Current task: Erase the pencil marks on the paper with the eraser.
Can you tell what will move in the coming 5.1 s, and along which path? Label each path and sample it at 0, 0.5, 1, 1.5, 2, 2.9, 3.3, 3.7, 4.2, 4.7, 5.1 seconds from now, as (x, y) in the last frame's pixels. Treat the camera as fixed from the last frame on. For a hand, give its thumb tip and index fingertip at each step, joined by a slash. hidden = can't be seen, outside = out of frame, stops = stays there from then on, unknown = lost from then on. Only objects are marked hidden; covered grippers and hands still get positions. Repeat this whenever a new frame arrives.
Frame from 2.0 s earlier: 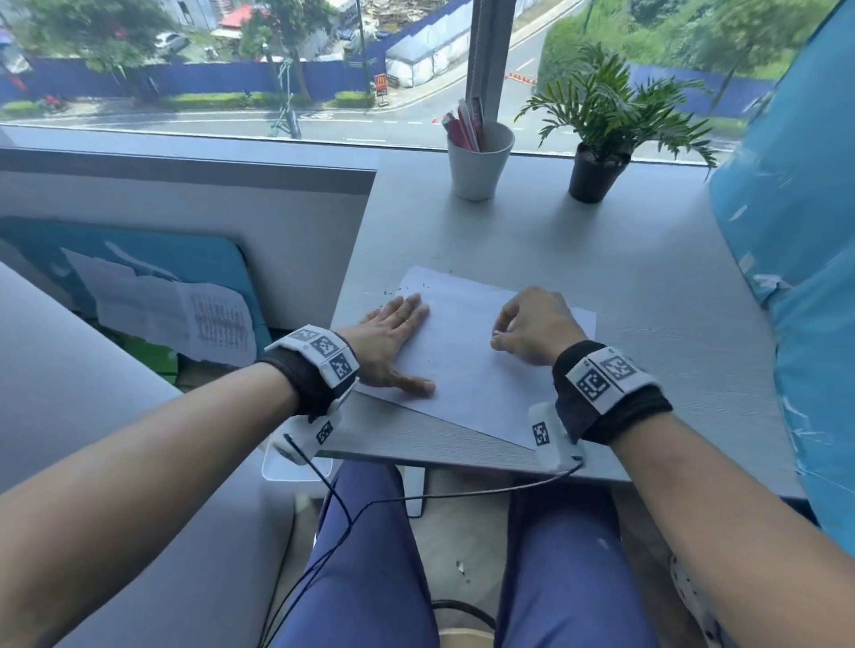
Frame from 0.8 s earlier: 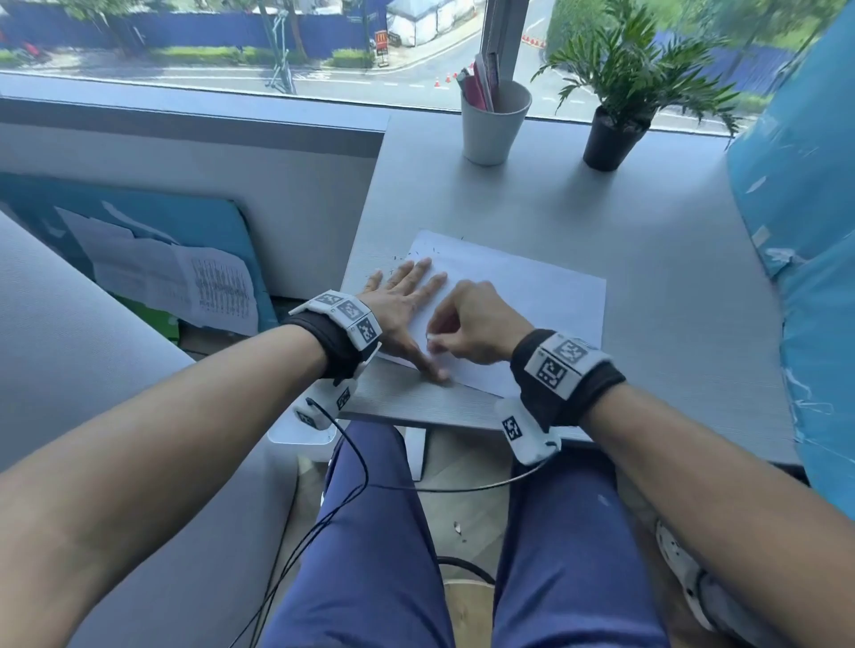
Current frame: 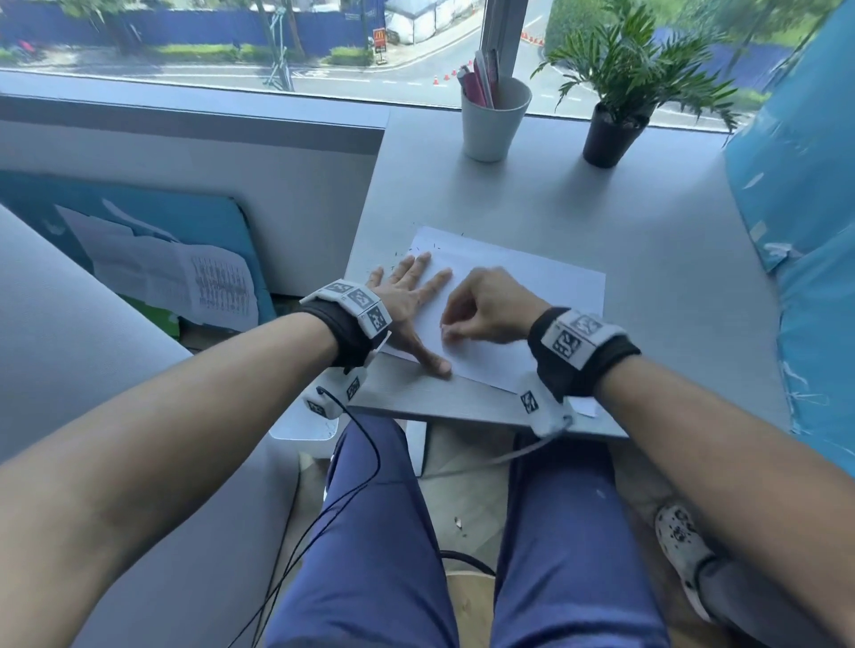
small white eraser: (445, 330) (462, 276) (531, 302) (557, 304) (557, 303) (554, 302) (555, 303) (554, 302) (514, 271) (464, 245) (463, 235)
left hand: (446, 375)/(447, 267) (446, 375)/(448, 269) (445, 303)/(441, 261) (511, 372)/(525, 321) (535, 335)/(531, 277) (482, 282)/(466, 228) (473, 317)/(469, 265) (514, 348)/(522, 287) (456, 322)/(452, 224) stops
right hand: (449, 334)/(446, 330) (459, 285)/(462, 281) (529, 308)/(531, 307) (555, 310)/(557, 309) (554, 309)/(556, 308) (552, 307)/(557, 308) (552, 307)/(557, 308) (551, 309)/(555, 308) (517, 277)/(519, 274) (461, 246)/(466, 242) (462, 240)/(467, 241)

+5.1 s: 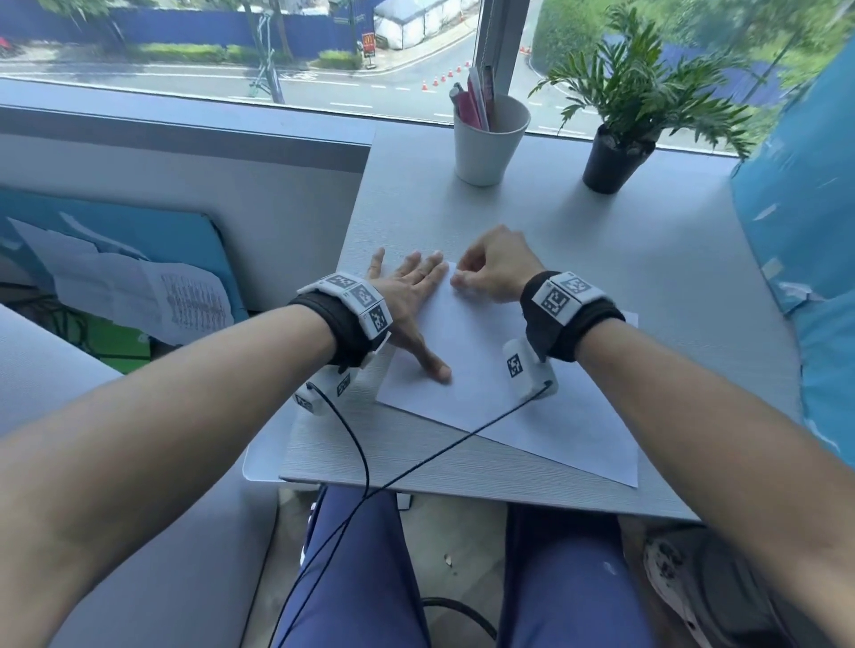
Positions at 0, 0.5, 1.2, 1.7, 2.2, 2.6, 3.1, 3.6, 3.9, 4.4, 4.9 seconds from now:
small white eraser: (456, 273) (461, 270) (438, 313) (443, 305) (453, 275) (446, 284) (430, 328) (519, 324) stops
left hand: (452, 375)/(445, 258) (451, 376)/(446, 259) (450, 377)/(445, 257) (451, 377)/(445, 258) (450, 378)/(445, 258) (446, 382)/(445, 257) (445, 385)/(444, 259) (435, 298)/(418, 243) (465, 391)/(485, 327) (503, 395)/(503, 325) (466, 363)/(444, 265)
right hand: (454, 278)/(460, 278) (458, 274)/(464, 274) (442, 317)/(445, 317) (445, 306)/(448, 305) (448, 280)/(456, 278) (443, 286)/(451, 287) (432, 334)/(444, 341) (514, 332)/(521, 332) stops

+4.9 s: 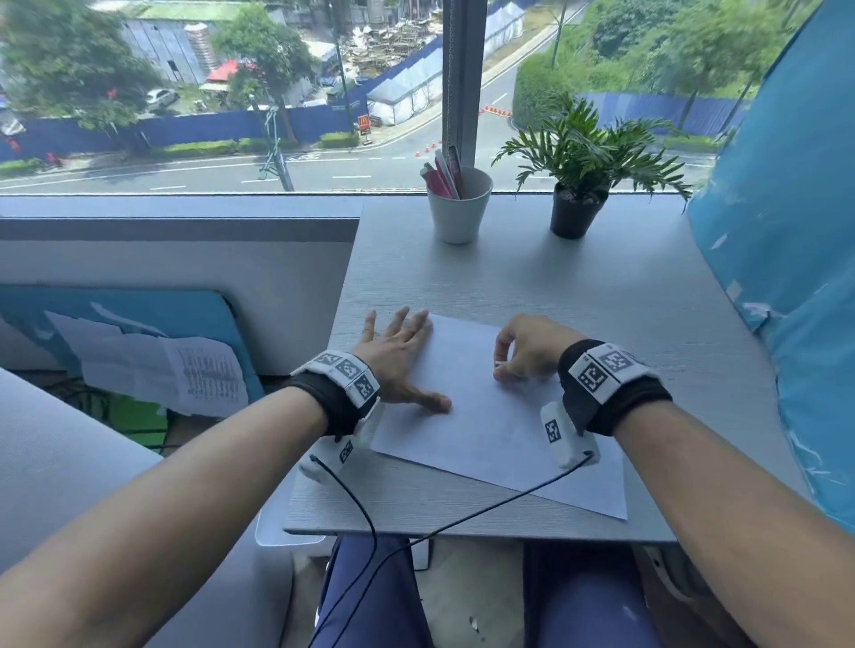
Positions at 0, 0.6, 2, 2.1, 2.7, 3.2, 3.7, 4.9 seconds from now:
small white eraser: (500, 365) (443, 315) (521, 370) (521, 371) (467, 378) (405, 411) (415, 390) (505, 389)
left hand: (452, 405)/(427, 317) (451, 410)/(428, 315) (470, 393)/(463, 331) (451, 365)/(427, 310) (413, 464)/(423, 349) (416, 464)/(418, 345) (416, 465)/(419, 346) (421, 420)/(418, 345)
right hand: (498, 373)/(500, 367) (437, 319)/(444, 318) (520, 379)/(525, 375) (521, 378)/(525, 376) (469, 384)/(474, 378) (407, 417)/(414, 416) (412, 399)/(421, 397) (500, 403)/(509, 397)

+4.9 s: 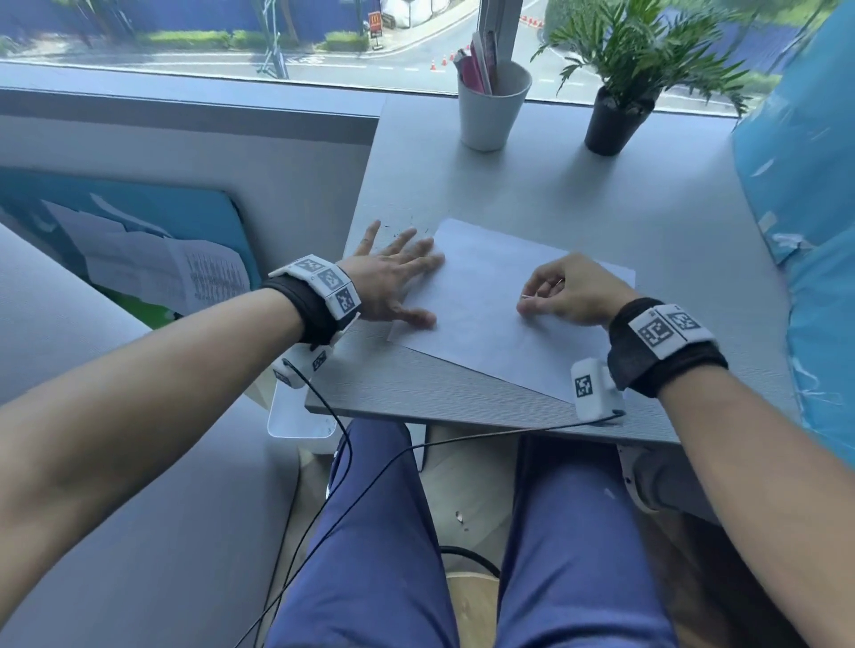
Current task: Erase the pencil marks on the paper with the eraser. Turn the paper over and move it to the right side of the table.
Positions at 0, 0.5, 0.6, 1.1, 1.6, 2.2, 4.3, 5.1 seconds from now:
white sheet of paper: (508, 310) (508, 310) (508, 310) (508, 310) (509, 313) (513, 305) (681, 256) (688, 296)
small white eraser: (524, 298) (527, 298) (526, 297) (526, 298) (528, 297) (528, 297) (646, 277) hidden
left hand: (438, 321)/(439, 250) (461, 235)/(443, 213) (471, 238)/(443, 226) (479, 250)/(467, 213) (463, 223)/(447, 202) (488, 202)/(456, 219) (594, 291)/(599, 289) (525, 316)/(500, 252)
right hand: (517, 311)/(526, 307) (516, 308)/(522, 304) (516, 307)/(522, 302) (515, 306)/(523, 304) (516, 307)/(523, 305) (515, 305)/(522, 302) (641, 275)/(650, 281) (664, 339)/(687, 299)

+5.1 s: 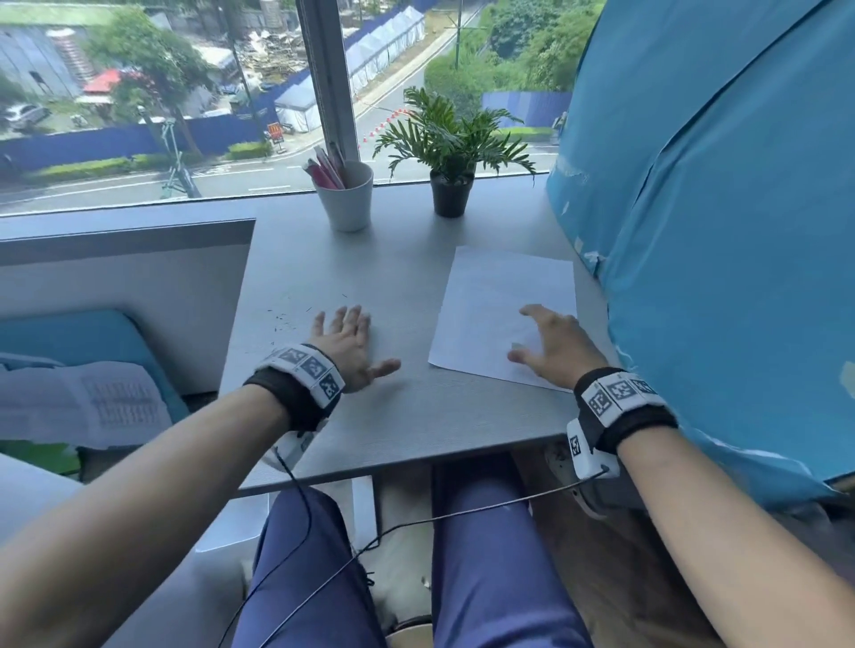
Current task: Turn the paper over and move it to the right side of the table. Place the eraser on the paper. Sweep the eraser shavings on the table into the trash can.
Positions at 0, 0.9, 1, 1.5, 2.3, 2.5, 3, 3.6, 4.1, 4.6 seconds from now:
left hand: (398, 360)/(371, 312) (428, 362)/(417, 317) (455, 355)/(444, 315) (355, 327)/(321, 293) (376, 329)/(333, 292) (445, 394)/(450, 344) (371, 408)/(382, 352) (324, 336)/(333, 290) (296, 343)/(300, 304) unknown
right hand: (511, 352)/(523, 317) (494, 395)/(503, 391) (492, 403)/(505, 403) (489, 382)/(503, 367) (492, 381)/(503, 371) stops

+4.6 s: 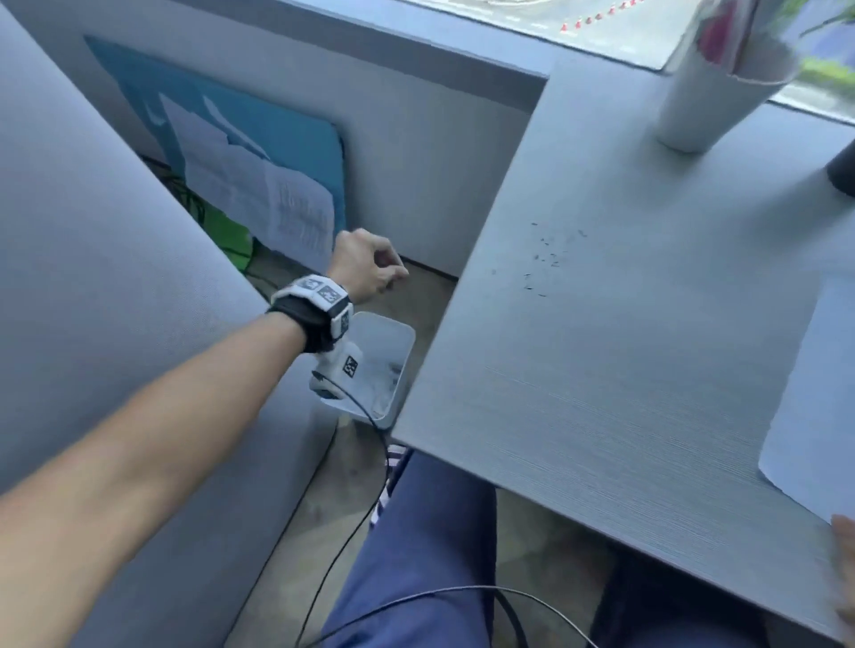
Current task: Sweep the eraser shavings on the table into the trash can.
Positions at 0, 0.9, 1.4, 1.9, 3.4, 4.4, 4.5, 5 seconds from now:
white plastic trash can: (374, 367) hidden hidden hidden (402, 293) (407, 281) (415, 251) (401, 292)
dark eraser shavings: (548, 257) (548, 257) (548, 257) (548, 257) (552, 238) hidden hidden hidden

